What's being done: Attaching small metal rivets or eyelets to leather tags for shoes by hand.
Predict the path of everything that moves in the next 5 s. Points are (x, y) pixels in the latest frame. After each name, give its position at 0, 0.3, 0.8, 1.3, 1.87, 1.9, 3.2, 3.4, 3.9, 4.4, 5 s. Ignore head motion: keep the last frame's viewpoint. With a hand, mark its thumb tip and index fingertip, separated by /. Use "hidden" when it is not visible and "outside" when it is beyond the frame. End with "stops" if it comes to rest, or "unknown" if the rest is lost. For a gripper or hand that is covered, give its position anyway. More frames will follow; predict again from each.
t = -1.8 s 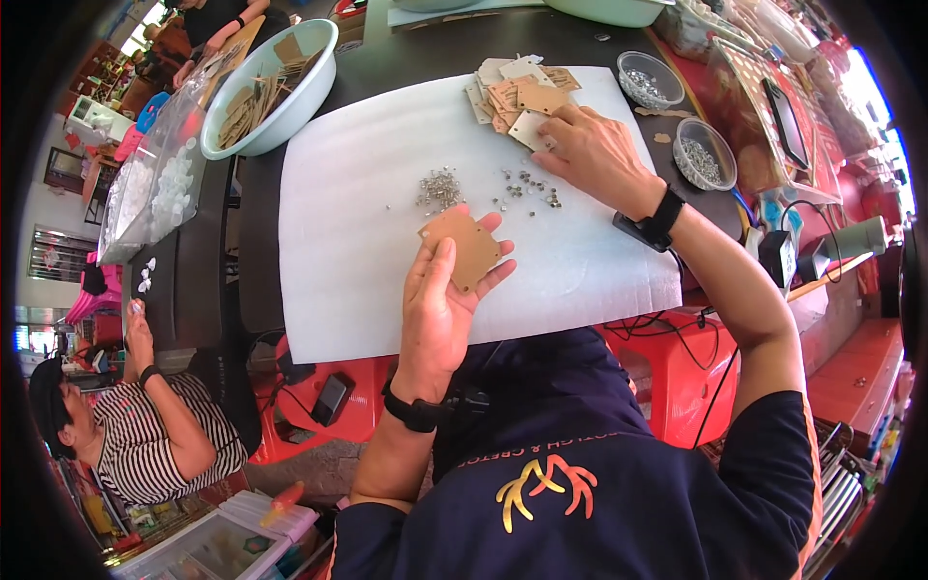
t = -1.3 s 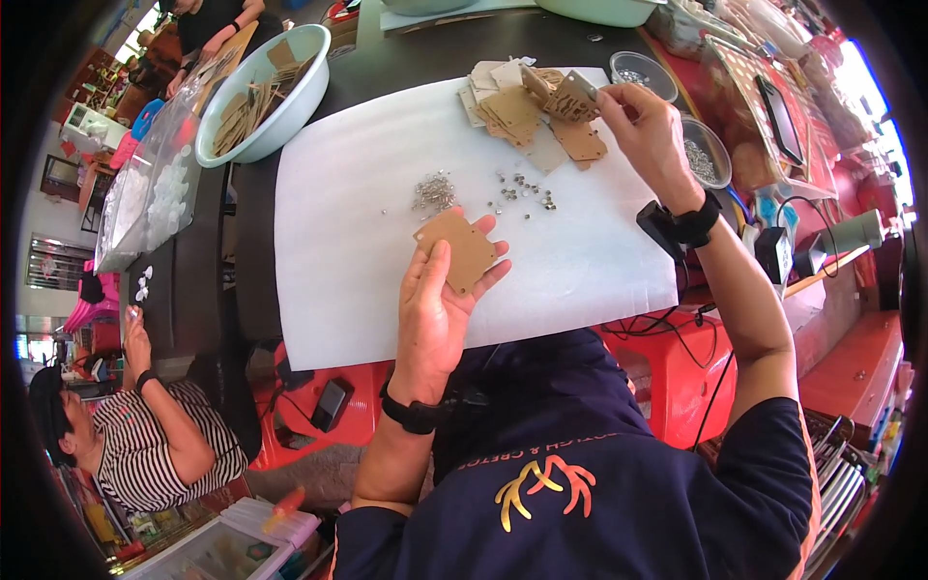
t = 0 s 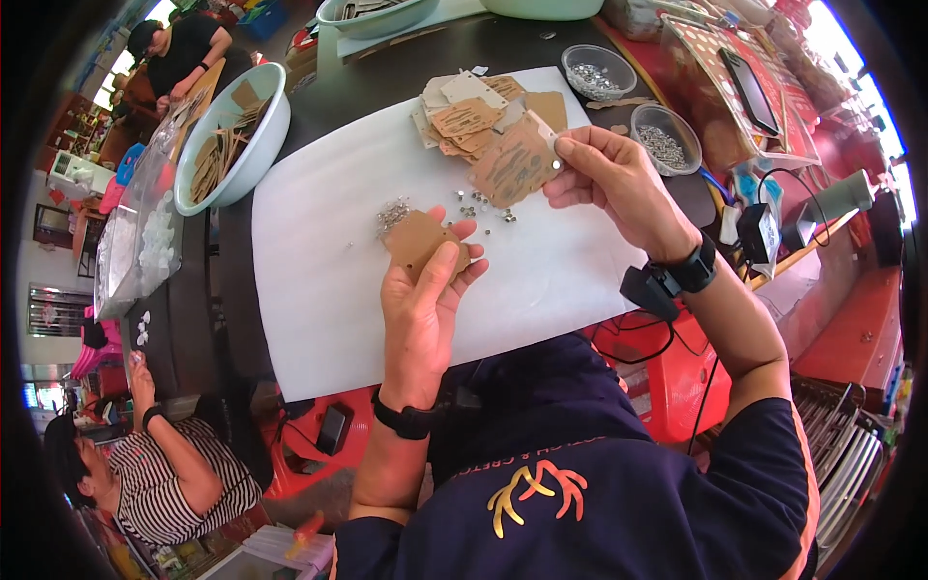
plain brown leather tag: (425, 245) (407, 240) (380, 252) (386, 266) (311, 252) (303, 253) (290, 243) stops
printed leather tag with translucent backing: (515, 161) (482, 214) (461, 215) (466, 220) (531, 207) (532, 209) (445, 280) (451, 300) (449, 324) (402, 311) (398, 313)
left hand: (446, 245)/(442, 212) (443, 235)/(435, 210) (429, 246)/(410, 218) (435, 256)/(411, 227) (304, 251)/(308, 239) (295, 250)/(297, 239) (457, 289)/(460, 258) (460, 305)/(463, 272) (464, 328)/(462, 304) (417, 308)/(417, 286) (409, 306)/(413, 287)
right hand: (568, 140)/(549, 153) (535, 181)/(519, 199) (524, 215)/(500, 228) (505, 247)/(491, 256) (562, 220)/(558, 230) (564, 221)/(560, 232) (491, 281)/(490, 285) (492, 297)/(490, 298) (490, 323)/(497, 320) (483, 227)/(487, 222) (470, 214)/(474, 211)

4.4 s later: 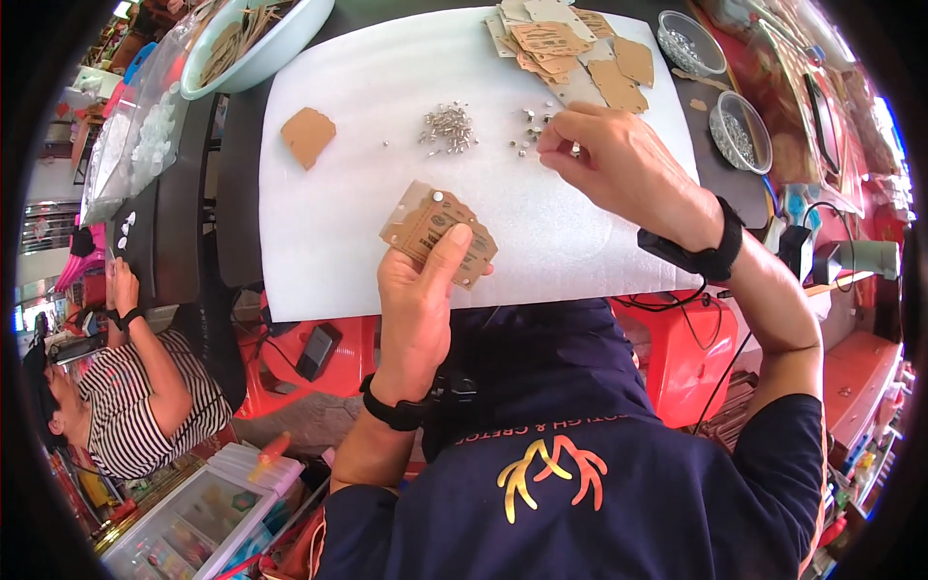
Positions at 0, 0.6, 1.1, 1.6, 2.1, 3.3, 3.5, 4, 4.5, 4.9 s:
printed leather tag with translucent backing: (439, 233) (435, 234) (455, 214) (475, 209) (480, 208) (485, 210) (419, 191) (416, 196) (410, 209) (427, 217)
left hand: (461, 233)/(462, 207) (451, 229)/(458, 207) (476, 215)/(482, 188) (498, 210)/(498, 177) (505, 210)/(504, 178) (466, 215)/(490, 179) (404, 198)/(425, 165) (399, 204)/(424, 175) (401, 223)/(414, 174) (416, 230)/(441, 197)
right hand: (555, 157)/(559, 153) (535, 140)/(539, 138) (526, 197)/(529, 191) (528, 209)/(532, 201) (531, 207)/(533, 202) (556, 177)/(537, 170) (580, 232)/(564, 232) (559, 302)/(556, 293) (534, 287)/(529, 271) (537, 295)/(536, 287)

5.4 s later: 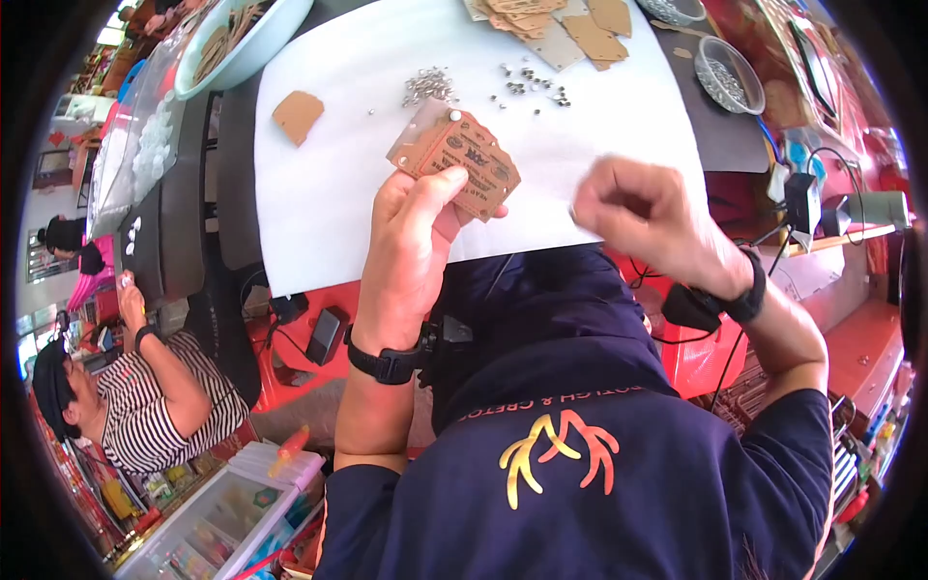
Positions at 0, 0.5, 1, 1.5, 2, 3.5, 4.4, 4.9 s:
printed leather tag with translucent backing: (455, 158) (481, 162) (458, 157) (461, 160) (477, 160) (489, 164) (461, 157) (441, 180)
small silver rivet cap: hidden (542, 154) (536, 154) (531, 154) (526, 154) hidden (499, 141) (470, 163)
left hand: (450, 164)/(481, 138) (480, 171)/(508, 151) (457, 164)/(479, 139) (462, 169)/(479, 137) (481, 174)/(503, 154) (493, 181)/(509, 144) (463, 158)/(483, 133) (460, 173)/(452, 147)
right hand: (587, 221)/(582, 223) (561, 147)/(543, 163) (591, 153)/(599, 146) (586, 147)/(592, 139) (538, 161)/(539, 154) (533, 168)/(529, 165) (527, 176)/(525, 192) (506, 195)/(509, 204)

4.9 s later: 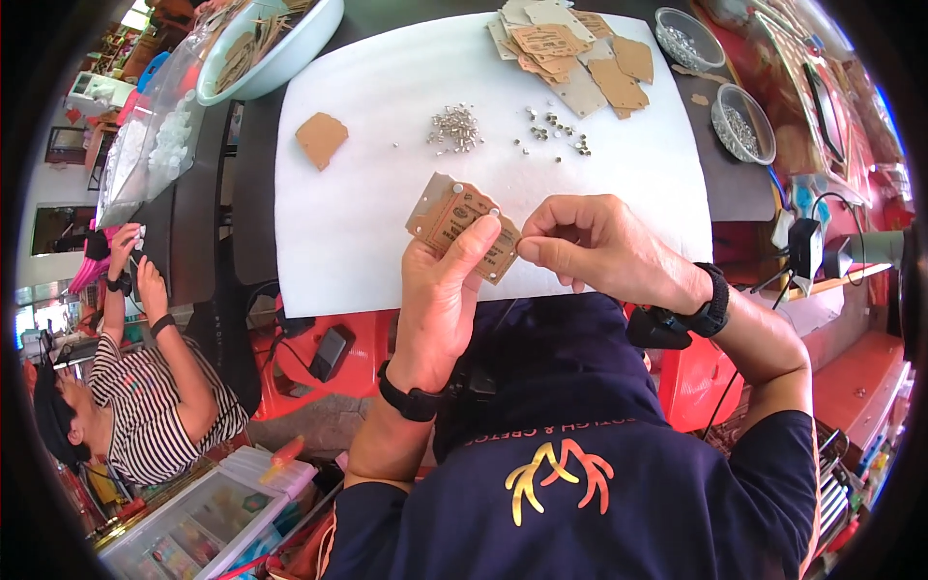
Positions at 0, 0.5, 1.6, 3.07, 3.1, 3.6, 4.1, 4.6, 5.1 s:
printed leather tag with translucent backing: (465, 226) (386, 240) (379, 224) (488, 176) (488, 175) (487, 170) (494, 171) stops
small silver rivet cap: (494, 212) (404, 219) (396, 198) (500, 149) (501, 148) (507, 147) (519, 150) stops
small silver rivet pin: hidden hidden (436, 144) (544, 182) (544, 181) (547, 184) hidden hidden hidden
left hand: (486, 222)/(477, 192) (387, 239)/(393, 212) (394, 224)/(397, 194) (507, 190)/(517, 173) (508, 190)/(519, 173) (520, 190)/(510, 157) (528, 194)/(520, 160) (525, 194)/(513, 157) (530, 203)/(518, 160)
right hand: (527, 246)/(529, 252) (481, 124)/(491, 127) (455, 145)/(462, 144) (560, 183)/(539, 179) (562, 181)/(541, 175) (563, 185)/(547, 152) (559, 193)/(541, 160) (559, 196)/(544, 166) (562, 195)/(537, 169)

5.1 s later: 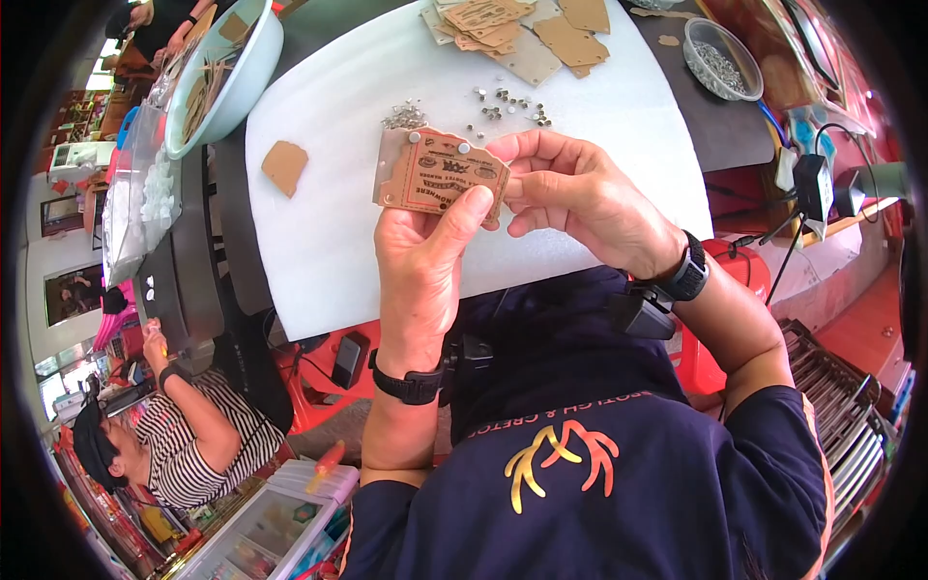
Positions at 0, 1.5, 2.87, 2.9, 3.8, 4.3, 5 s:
printed leather tag with translucent backing: (441, 174) (432, 177) (395, 207) (396, 206) (402, 203) (404, 195) (421, 173)
small silver rivet cap: (464, 148) (454, 150) (402, 184) (403, 183) (411, 181) (413, 172) (442, 144)
left hand: (479, 195)/(462, 151) (471, 191)/(449, 152) (424, 219)/(406, 186) (424, 218)/(406, 186) (428, 213)/(409, 180) (433, 207)/(409, 168) (463, 185)/(422, 140)
right hand: (516, 179)/(489, 155) (511, 178)/(495, 146) (543, 102)/(549, 98) (542, 101)/(549, 98) (536, 133)/(542, 131) (540, 139)/(547, 135) (502, 189)/(505, 179)

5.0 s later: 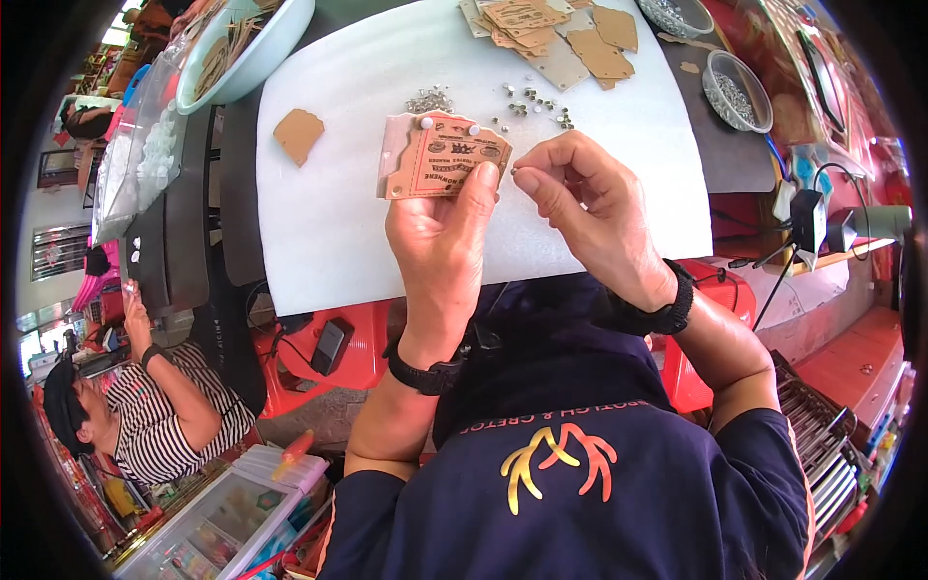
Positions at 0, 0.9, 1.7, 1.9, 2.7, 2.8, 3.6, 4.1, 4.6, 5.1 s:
printed leather tag with translucent backing: (444, 157) (459, 168) (461, 175) (462, 170) outside outside hidden hidden hidden hidden
small silver rivet cap: (474, 129) (493, 143) (501, 154) (502, 150) hidden hidden hidden hidden hidden hidden
left hand: (490, 172)/(454, 123) (502, 182)/(479, 139) (505, 191)/(485, 146) (505, 186)/(485, 141) (483, 190)/(492, 184) (482, 188)/(492, 184) outside (741, 556)/(734, 577) (662, 446)/(676, 480) (465, 197)/(491, 194)
right hand: (524, 182)/(527, 173) (524, 178)/(522, 177) (524, 191)/(523, 189) (525, 184)/(522, 189) outside unknown

